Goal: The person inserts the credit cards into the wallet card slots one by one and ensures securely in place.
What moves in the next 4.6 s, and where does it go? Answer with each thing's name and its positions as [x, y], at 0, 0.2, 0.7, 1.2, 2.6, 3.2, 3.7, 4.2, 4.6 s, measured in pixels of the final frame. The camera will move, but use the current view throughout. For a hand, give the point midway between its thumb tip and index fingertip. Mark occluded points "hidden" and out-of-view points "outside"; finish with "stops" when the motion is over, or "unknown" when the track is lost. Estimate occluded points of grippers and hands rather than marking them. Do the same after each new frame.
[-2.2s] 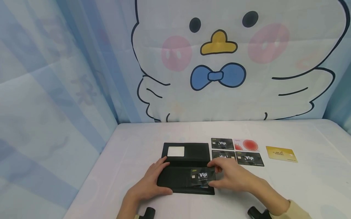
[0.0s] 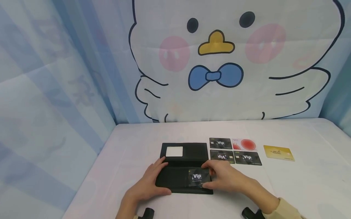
right hand: [203, 176] [206, 176] [207, 177] [202, 177] [195, 178] [194, 178] stops

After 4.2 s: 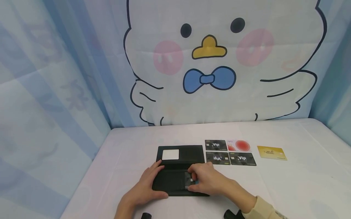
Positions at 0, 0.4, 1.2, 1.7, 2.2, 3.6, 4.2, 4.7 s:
right hand: [189, 180] [189, 180] [196, 172] [217, 159] [232, 157] [248, 158] stops

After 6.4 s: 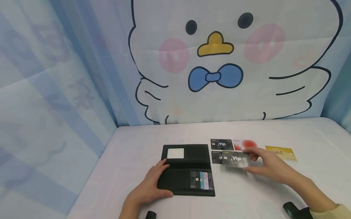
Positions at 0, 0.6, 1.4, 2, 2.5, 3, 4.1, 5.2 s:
black VIP card: [236, 159] [211, 168] [199, 178] [199, 177] [198, 177] [196, 179] [193, 180] [192, 180]
right hand: [242, 161] [218, 168] [205, 176] [204, 176] [203, 176] [201, 178] [201, 179] [193, 180]

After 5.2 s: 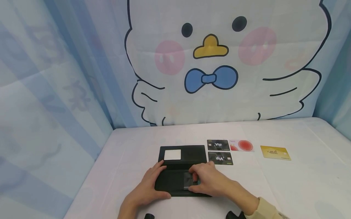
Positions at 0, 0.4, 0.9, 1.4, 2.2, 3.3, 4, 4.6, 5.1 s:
black VIP card: [220, 158] [220, 158] [220, 158] [220, 158] [220, 158] [220, 157] [221, 158] [209, 162] [199, 168]
right hand: [190, 180] [189, 181] [192, 176] [215, 165] [227, 159] [227, 157] [226, 158] [216, 162] [206, 168]

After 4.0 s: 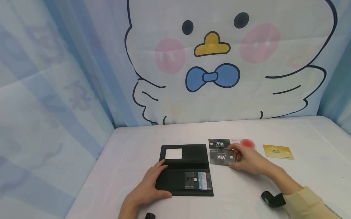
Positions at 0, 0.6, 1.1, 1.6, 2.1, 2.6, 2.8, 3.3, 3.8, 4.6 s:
black VIP card: [223, 158] [210, 162] [200, 168] [194, 176] [193, 176] [192, 175] [190, 175] [192, 176] [192, 178] [192, 181]
right hand: [228, 158] [217, 162] [207, 167] [201, 174] [199, 174] [197, 173] [196, 172] [197, 174] [198, 177] [198, 182]

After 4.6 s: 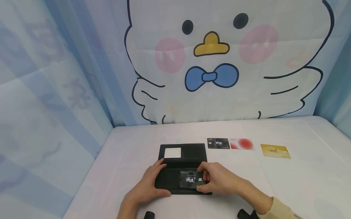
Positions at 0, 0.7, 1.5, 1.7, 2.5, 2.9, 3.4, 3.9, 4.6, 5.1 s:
black VIP card: [191, 179] [186, 178] [188, 179] [187, 179] [186, 179] stops
right hand: [197, 180] [190, 178] [193, 178] [191, 178] [192, 178] [187, 178] [185, 179] [185, 178] [195, 172] [214, 160]

